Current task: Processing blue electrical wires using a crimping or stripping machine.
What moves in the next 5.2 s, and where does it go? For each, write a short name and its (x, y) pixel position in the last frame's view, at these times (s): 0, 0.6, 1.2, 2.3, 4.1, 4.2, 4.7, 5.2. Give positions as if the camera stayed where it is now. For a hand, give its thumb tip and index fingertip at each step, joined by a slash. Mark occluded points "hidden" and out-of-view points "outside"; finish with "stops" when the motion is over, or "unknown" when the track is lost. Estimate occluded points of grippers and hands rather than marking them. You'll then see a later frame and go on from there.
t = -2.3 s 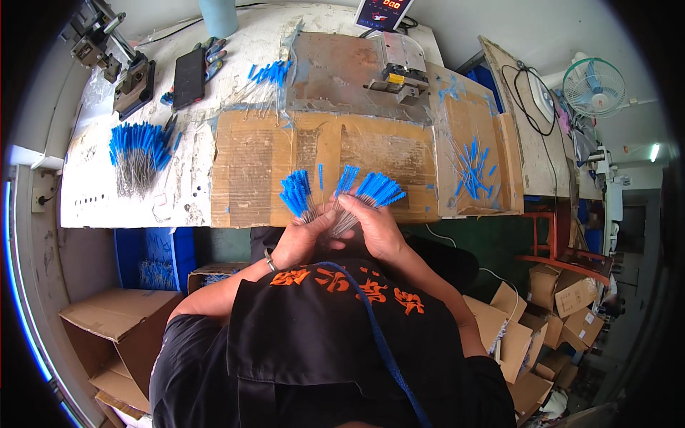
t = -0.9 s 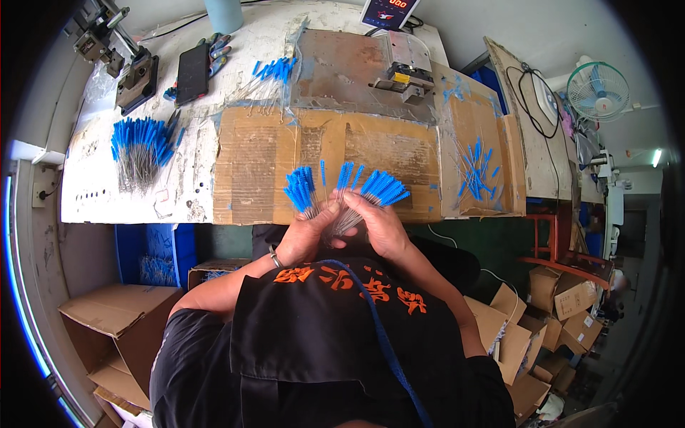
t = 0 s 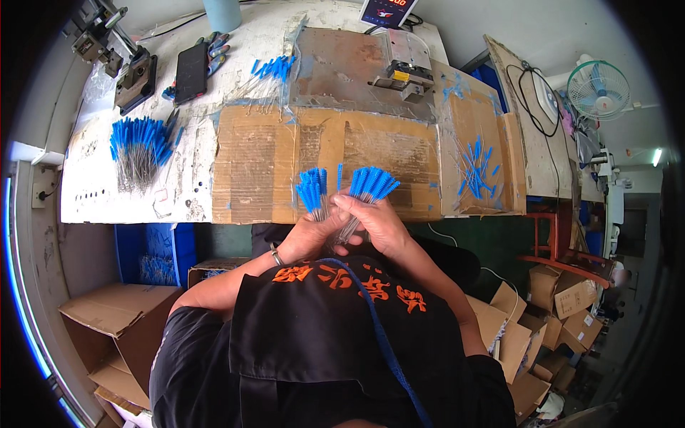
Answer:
bundle of blue-tipped wires: (344, 194) (341, 199) (346, 198) (345, 200) (347, 189) (347, 187) (346, 175) (346, 177)
left hand: (343, 209)/(356, 209) (342, 217)/(359, 218) (338, 211)/(356, 208) (342, 215)/(356, 214) (340, 211)/(350, 214) (339, 206)/(348, 211) (333, 200)/(346, 201) (331, 197)/(348, 200)
right hand: (342, 197)/(337, 200) (339, 203)/(331, 205) (347, 200)/(336, 205) (342, 205)/(330, 212) (347, 198)/(343, 197) (348, 194)/(344, 193) (337, 184)/(337, 184) (343, 181)/(341, 185)

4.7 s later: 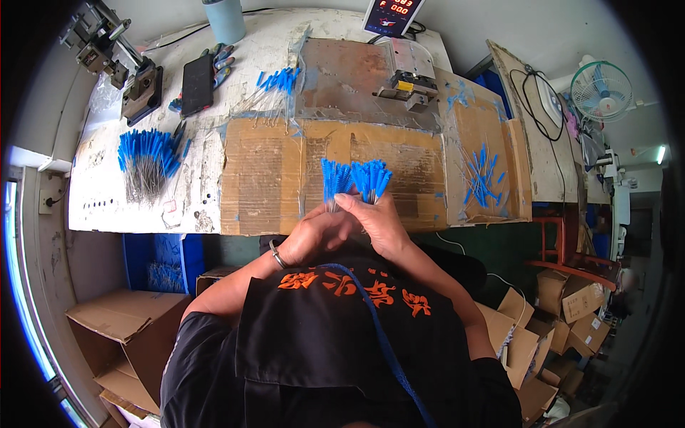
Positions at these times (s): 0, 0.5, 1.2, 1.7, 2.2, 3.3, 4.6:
left hand: (340, 211)/(353, 212) (337, 209)/(355, 212) (342, 208)/(359, 214) (346, 217)/(359, 224) stops
right hand: (343, 197)/(344, 196) (349, 194)/(347, 198) (356, 198)/(351, 202) (352, 200)/(349, 210) (352, 201)/(349, 206) stops

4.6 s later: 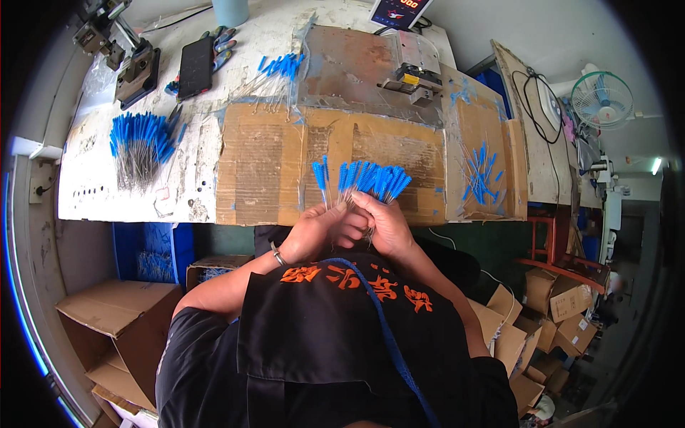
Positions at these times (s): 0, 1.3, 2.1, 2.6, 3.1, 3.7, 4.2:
bundle of blue-tipped wires: (362, 186) (366, 190) (367, 197) (375, 209) (370, 210) (263, 167) (81, 141)
left hand: (342, 201)/(360, 216) (343, 205)/(356, 213) (351, 211)/(359, 201) (373, 238)/(380, 239) (372, 241)/(376, 236) (273, 200)/(280, 185) (93, 164)/(84, 152)
right hand: (359, 191)/(355, 196) (370, 189)/(360, 201) (375, 192)/(359, 196) (368, 220)/(352, 224) (424, 161)/(385, 153) (398, 104)/(367, 100) (359, 156)/(352, 152)

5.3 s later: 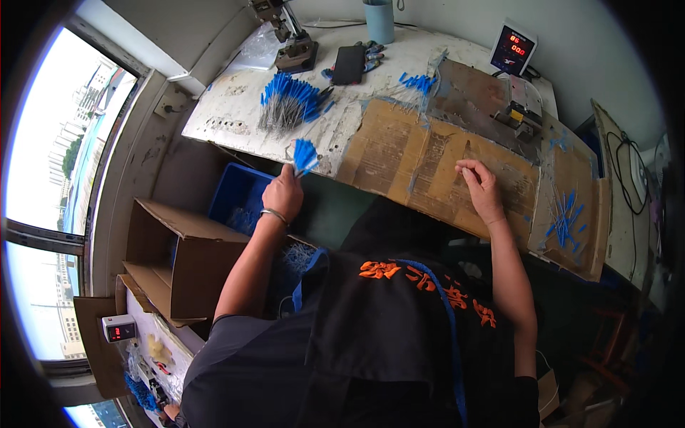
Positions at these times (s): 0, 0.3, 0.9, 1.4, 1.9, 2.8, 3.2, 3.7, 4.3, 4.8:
bundle of blue-tipped wires: (303, 160) (367, 171) (409, 185) (407, 182) (264, 103) hidden hidden hidden hidden hidden
left hand: (298, 172)/(298, 170) (375, 196)/(389, 193) (414, 208)/(428, 205) (412, 208)/(425, 205) (279, 117)/(280, 107) (243, 102)/(236, 91) (578, 230)/(606, 217) unknown
right hand: (465, 168)/(460, 164) (434, 173)/(426, 162) (429, 181)/(426, 167) (429, 185)/(421, 165) (464, 180)/(465, 161) (460, 177)/(460, 171) (480, 224)/(481, 220) (475, 283)/(476, 280) (564, 277)/(566, 271) (568, 249)/(572, 248)

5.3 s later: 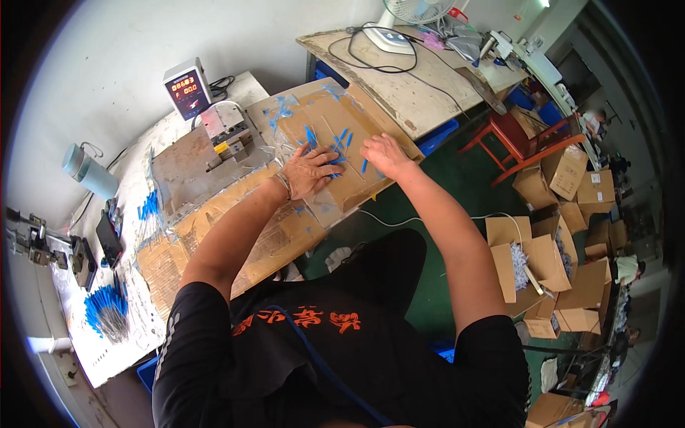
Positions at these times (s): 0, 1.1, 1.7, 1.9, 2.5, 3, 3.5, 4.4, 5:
single blue-tipped wire: hidden (244, 163) (241, 161) (237, 161) (225, 161) (224, 161) (225, 161) (198, 151) (199, 150)
single blue-tipped wire: hidden hidden hidden hidden hidden hidden (337, 149) (238, 199) (241, 161)
left hand: (328, 182)/(342, 171) (210, 200)/(210, 196) (209, 185)/(208, 183) (209, 185)/(208, 183) (210, 173)/(207, 174) (213, 171)/(211, 171) (214, 171)/(212, 172) (195, 170)/(196, 171) (195, 167)/(195, 170)
right hand: (371, 154)/(369, 153) (250, 173)/(253, 174) (246, 170)/(250, 171) unknown

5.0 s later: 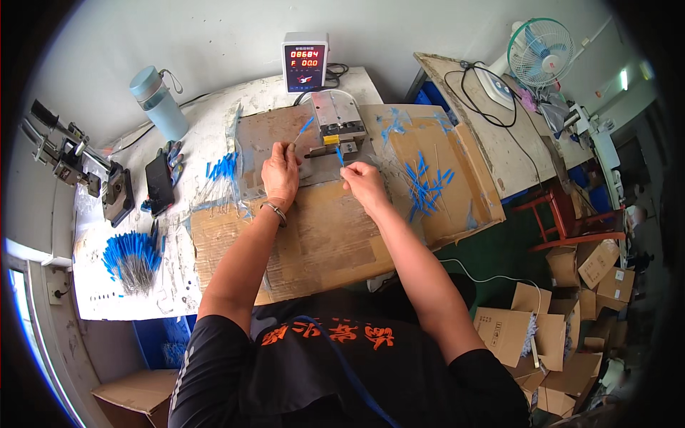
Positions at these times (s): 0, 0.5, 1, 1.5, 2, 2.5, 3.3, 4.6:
single blue-tipped wire: (302, 131) (305, 132) (317, 140) (322, 150) (310, 131) (311, 131) (317, 140) (320, 137)
single blue-tipped wire: (341, 159) (341, 155) (329, 152) (327, 151) (313, 129) (315, 129) (320, 138) (323, 137)
single blue-tipped wire: hidden hidden hidden (425, 172) (339, 165) (342, 158) (330, 152) (325, 141)
left hand: (292, 147)/(290, 149) (293, 148)/(292, 150) (301, 151)/(298, 153) (308, 156)/(304, 156) (299, 151)/(296, 153) (298, 149)/(295, 152) (303, 153)/(299, 153) (305, 156)/(302, 158)
right hand: (342, 172)/(343, 177) (341, 167)/(342, 172) (366, 169)/(365, 171) (427, 172)/(428, 173) (346, 179)/(346, 179) (344, 172)/(345, 175) (350, 171)/(349, 172) (449, 195)/(453, 197)

